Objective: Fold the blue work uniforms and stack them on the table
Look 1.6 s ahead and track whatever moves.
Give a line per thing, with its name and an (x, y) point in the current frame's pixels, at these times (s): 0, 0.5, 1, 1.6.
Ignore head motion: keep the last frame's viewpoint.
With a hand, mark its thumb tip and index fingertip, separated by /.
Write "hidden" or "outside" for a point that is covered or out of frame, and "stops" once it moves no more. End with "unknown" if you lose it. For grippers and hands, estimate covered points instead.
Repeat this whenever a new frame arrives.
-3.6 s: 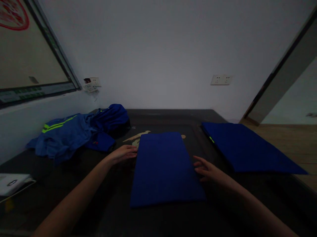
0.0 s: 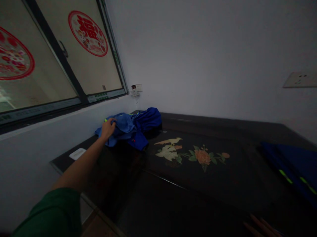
light blue work shirt with neon stripes: (119, 126) (154, 136) outside (217, 218)
left hand: (115, 123)/(117, 120) (163, 101)/(169, 104) (284, 208)/(299, 209) (209, 180)/(203, 181)

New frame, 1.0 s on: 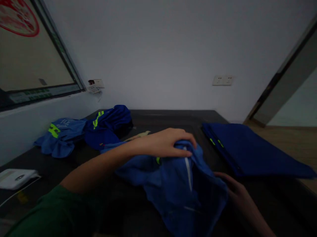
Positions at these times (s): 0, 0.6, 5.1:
light blue work shirt with neon stripes: (173, 181) (169, 178) (224, 141)
left hand: (190, 152)/(197, 150) (162, 153)/(159, 156) (123, 83)/(127, 82)
right hand: (216, 181)/(211, 176) (210, 181)/(209, 185) unknown

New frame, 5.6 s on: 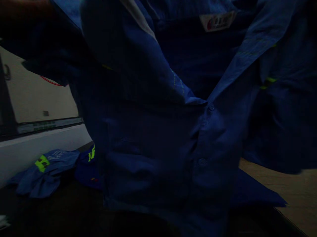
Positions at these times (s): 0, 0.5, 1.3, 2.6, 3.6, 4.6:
light blue work shirt with neon stripes: (185, 159) (177, 157) (158, 210) (158, 211) (157, 218) (156, 218)

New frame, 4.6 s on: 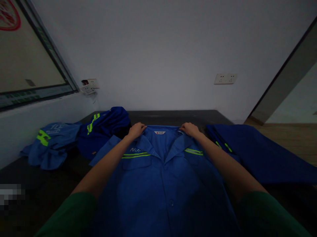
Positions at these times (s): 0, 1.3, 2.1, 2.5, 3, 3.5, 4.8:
left hand: (146, 126)/(145, 129) (157, 137)/(156, 136) (164, 141)/(164, 140) (127, 137)/(128, 134) (115, 136)/(114, 137) (150, 132)/(152, 131) (178, 131)/(178, 131)
right hand: (180, 129)/(181, 130) (179, 129)/(175, 128) (175, 136)/(171, 134) (201, 136)/(200, 136) (211, 134)/(213, 132) (238, 154)/(245, 157) (259, 157)/(261, 157)

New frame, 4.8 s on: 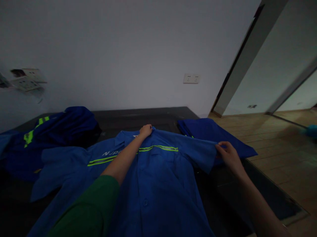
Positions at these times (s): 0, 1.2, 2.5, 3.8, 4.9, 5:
light blue work shirt with neon stripes: (141, 184) (144, 182) (144, 177) (143, 178) stops
left hand: (152, 129)/(152, 128) (122, 132)/(121, 135) (124, 129)/(120, 130) (137, 144)/(138, 140) (131, 147)/(135, 145) (131, 147)/(135, 145)
right hand: (213, 143)/(215, 143) (155, 127)/(156, 129) (151, 125)/(152, 124) (144, 142)/(141, 141) (137, 141)/(137, 141) (136, 141)/(137, 141)

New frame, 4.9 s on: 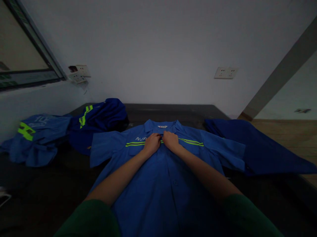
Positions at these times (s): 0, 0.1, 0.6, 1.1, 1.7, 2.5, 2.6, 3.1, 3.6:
light blue work shirt with neon stripes: (169, 172) (169, 173) (170, 172) (170, 172) (165, 174) (166, 171) (166, 172) (165, 178) (171, 191)
left hand: (159, 140)/(162, 138) (159, 140)/(162, 139) (164, 141)/(167, 139) (166, 141)/(168, 139) (115, 134)/(116, 129) (94, 132)/(94, 133) (94, 135)/(94, 134) (67, 227)/(70, 229) outside
right hand: (165, 135)/(164, 135) (164, 135)/(164, 135) (175, 126)/(174, 124) (177, 130)/(176, 124) (151, 126)/(150, 123) (151, 126)/(155, 122) (152, 126)/(155, 122) (162, 147)/(158, 142) outside

